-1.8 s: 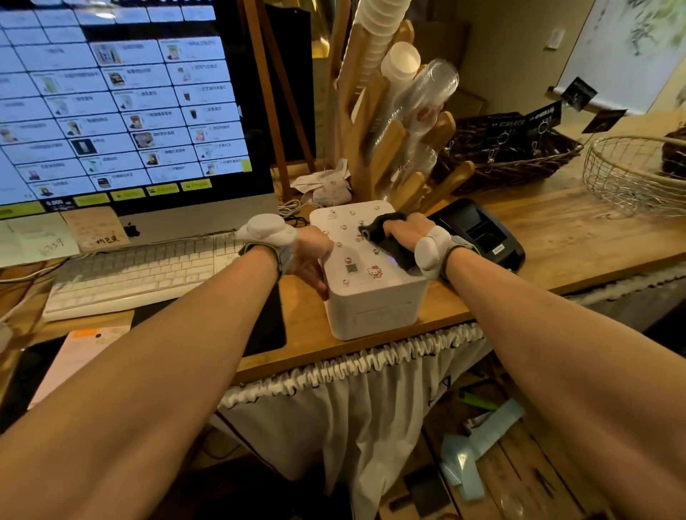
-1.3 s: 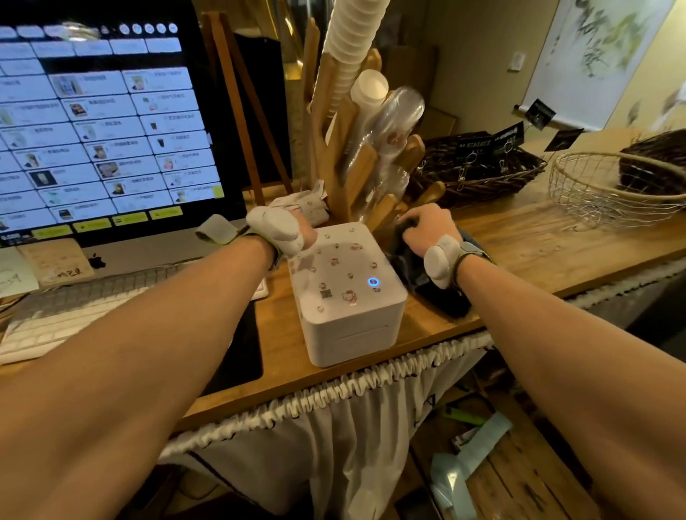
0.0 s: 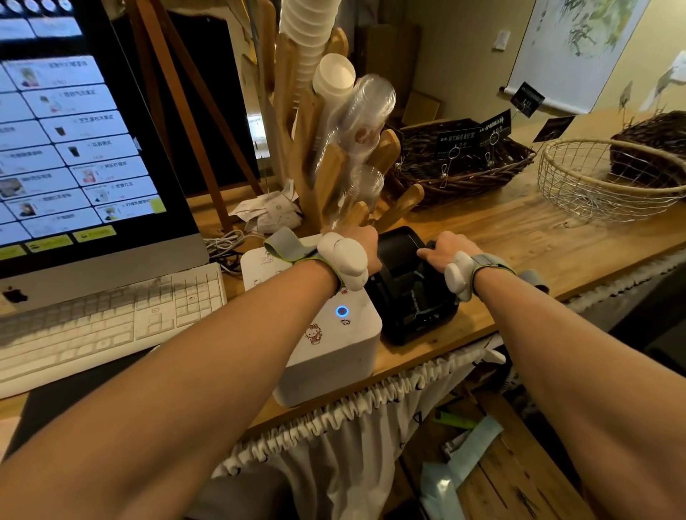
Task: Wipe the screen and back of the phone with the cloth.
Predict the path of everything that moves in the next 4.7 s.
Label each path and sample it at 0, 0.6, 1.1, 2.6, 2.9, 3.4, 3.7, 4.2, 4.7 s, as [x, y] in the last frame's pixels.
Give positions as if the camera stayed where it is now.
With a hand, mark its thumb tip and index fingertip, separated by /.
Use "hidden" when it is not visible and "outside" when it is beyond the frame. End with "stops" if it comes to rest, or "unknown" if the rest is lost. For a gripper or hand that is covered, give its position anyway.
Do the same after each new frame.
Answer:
dark gray cloth: hidden hidden hidden hidden [415, 230] [170, 274] outside outside outside
black receipt printer: [412, 285] [406, 285] [407, 304] [404, 304] [383, 288] [383, 288] hidden hidden hidden
left hand: [380, 256]/[369, 255] [380, 254]/[363, 244] [378, 265]/[362, 257] [377, 268]/[361, 260] [367, 256]/[352, 255] [118, 257]/[107, 271] outside outside outside
right hand: [417, 250]/[436, 259] [407, 248]/[424, 258] [402, 262]/[419, 267] [401, 261]/[417, 264] [404, 244]/[421, 245] [112, 243]/[148, 247] outside outside outside

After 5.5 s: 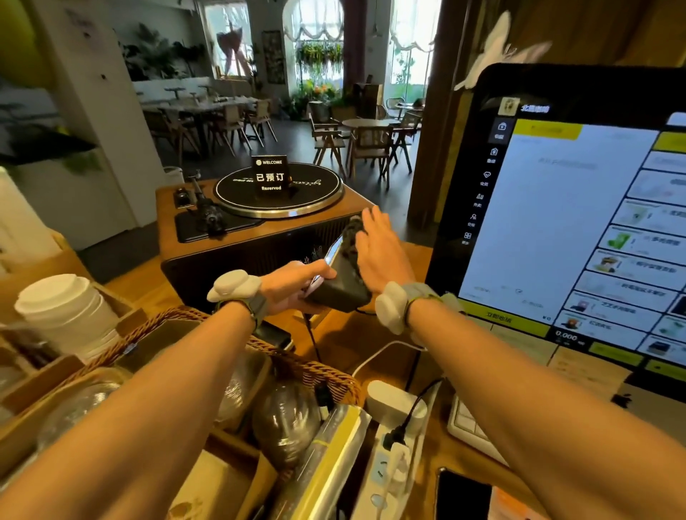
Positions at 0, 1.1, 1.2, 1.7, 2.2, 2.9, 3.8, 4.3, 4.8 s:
dark gray cloth: [352, 238] [351, 298] [361, 270] [368, 273] [338, 259] [335, 238] [375, 228] [374, 243] [359, 275]
small payment terminal with lit screen: [339, 279] [334, 290] [347, 290] [351, 288] [330, 282] [329, 282] [332, 244] [328, 237] [329, 253]
left hand: [334, 275]/[333, 278] [342, 318]/[330, 264] [347, 320]/[340, 263] [345, 319]/[345, 257] [335, 310]/[325, 251] [343, 267]/[337, 282] [341, 234]/[350, 251] [342, 230]/[352, 243] [339, 270]/[342, 249]
right hand: [359, 231]/[363, 210] [338, 255]/[331, 253] [354, 238]/[350, 236] [362, 232]/[362, 230] [342, 250]/[336, 233] [346, 254]/[334, 223] [360, 258]/[367, 241] [346, 249]/[345, 239] [360, 215]/[353, 227]

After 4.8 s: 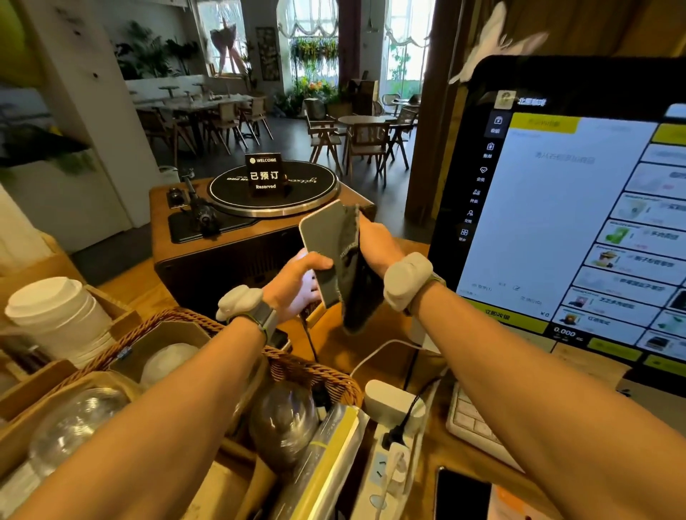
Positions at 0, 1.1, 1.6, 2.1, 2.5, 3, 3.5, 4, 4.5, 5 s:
dark gray cloth: [356, 273] [352, 267] [359, 288] [362, 286] [352, 268] [352, 270] [352, 268] [334, 250] [340, 273] [362, 246]
small payment terminal with lit screen: [325, 252] [329, 248] [322, 274] [337, 278] [336, 247] [333, 250] [335, 266] [331, 287] [343, 296] [340, 278]
left hand: [334, 269]/[338, 248] [334, 269]/[325, 235] [347, 292]/[334, 247] [359, 301]/[347, 242] [339, 259]/[298, 232] [311, 234]/[341, 248] [323, 234]/[342, 247] [306, 226]/[351, 233] [325, 214]/[357, 228] [345, 262]/[330, 248]
right hand: [356, 213]/[348, 225] [353, 221]/[335, 233] [335, 248]/[328, 244] [354, 234]/[353, 228] [362, 220]/[366, 241] [359, 226]/[350, 246] [354, 218]/[349, 219] [326, 266]/[328, 241] [330, 212]/[348, 221] [373, 189]/[367, 167]

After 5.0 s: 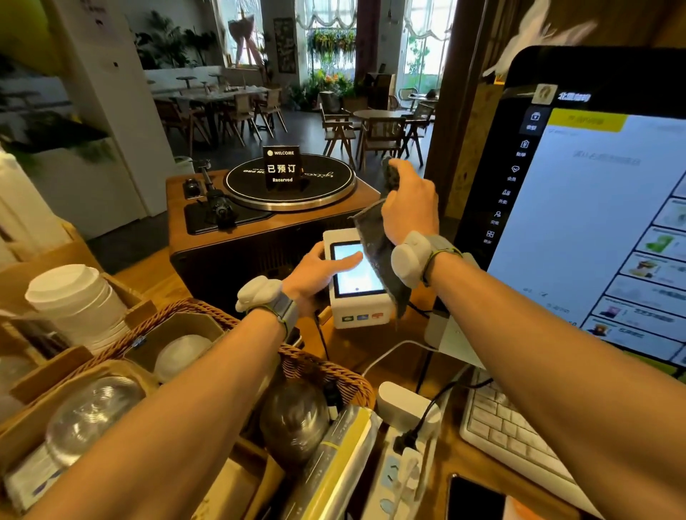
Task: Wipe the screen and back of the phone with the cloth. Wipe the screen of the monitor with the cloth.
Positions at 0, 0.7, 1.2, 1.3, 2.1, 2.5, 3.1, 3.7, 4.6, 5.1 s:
dark gray cloth: [381, 244] [410, 310] [414, 302] [406, 306] [401, 292] [519, 264] [620, 168] [527, 196] outside [518, 256]
small payment terminal with lit screen: [357, 277] [356, 252] [359, 259] [361, 260] [376, 306] stops
left hand: [362, 260]/[347, 245] [362, 235]/[355, 258] [362, 286]/[342, 251] [373, 280]/[339, 265] [368, 267]/[369, 278] [504, 175]/[558, 226] [464, 160]/[483, 181] [476, 173]/[478, 180] [474, 176]/[487, 184] [463, 158]/[496, 179]
right hand: [395, 186]/[389, 163] [355, 277]/[388, 240] [352, 279]/[381, 240] [352, 265]/[388, 242] [372, 242]/[392, 240] [504, 162]/[510, 178] [653, 160]/[637, 146] [586, 100]/[560, 109] outside [533, 176]/[522, 175]

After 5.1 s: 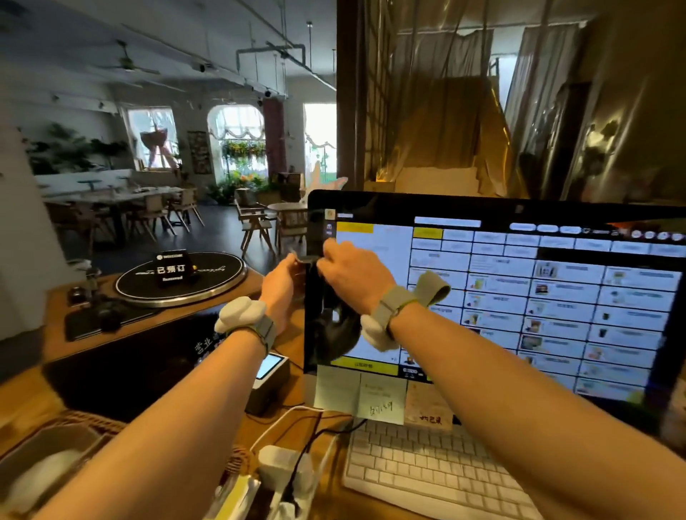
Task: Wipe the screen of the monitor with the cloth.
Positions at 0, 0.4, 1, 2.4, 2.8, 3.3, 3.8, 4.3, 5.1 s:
dark gray cloth: [334, 316] [329, 302] [296, 265] [381, 225] [396, 269] [448, 240] [490, 249] [548, 256] outside
left hand: [293, 254]/[318, 265] [274, 259]/[301, 278] [262, 237]/[308, 254] [326, 255]/[324, 259] [355, 250]/[353, 258] [448, 262]/[443, 222] [480, 252]/[478, 253] [541, 262]/[534, 267] [682, 288]/[670, 289]
right hand: [329, 263]/[328, 262] [326, 259]/[316, 253] [322, 285]/[303, 256] [399, 238]/[397, 227] [411, 279]/[407, 266] [477, 238]/[471, 222] [502, 257]/[496, 243] [561, 269]/[553, 255] outside

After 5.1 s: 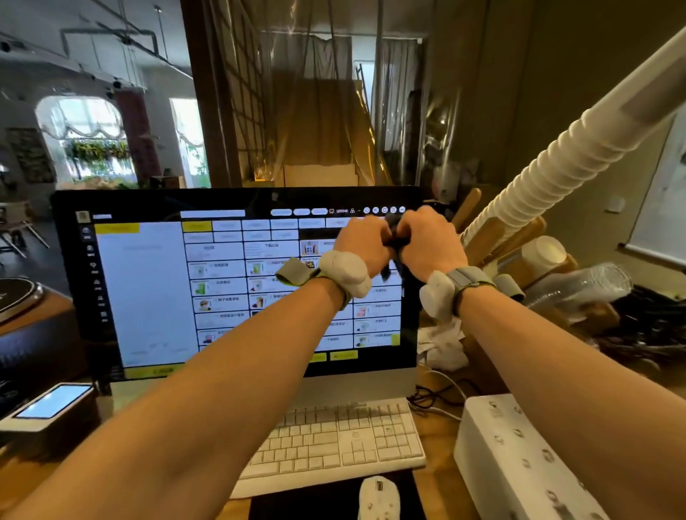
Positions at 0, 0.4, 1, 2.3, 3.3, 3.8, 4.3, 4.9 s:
dark gray cloth: [394, 241] [232, 253] [63, 277] [169, 301] [349, 307] [331, 355] [113, 373] [183, 348]
left hand: [391, 249]/[386, 250] [224, 259]/[219, 270] [67, 291]/[57, 297] [163, 311]/[166, 316] [345, 309]/[337, 316] [321, 352]/[315, 356] [110, 366]/[111, 363] [181, 342]/[169, 349]
right hand: [403, 245]/[398, 238] [238, 266]/[238, 257] [87, 279]/[76, 274] [179, 306]/[178, 295] [358, 311]/[352, 298] [335, 358]/[335, 354] [121, 358]/[119, 351] [192, 343]/[190, 335]

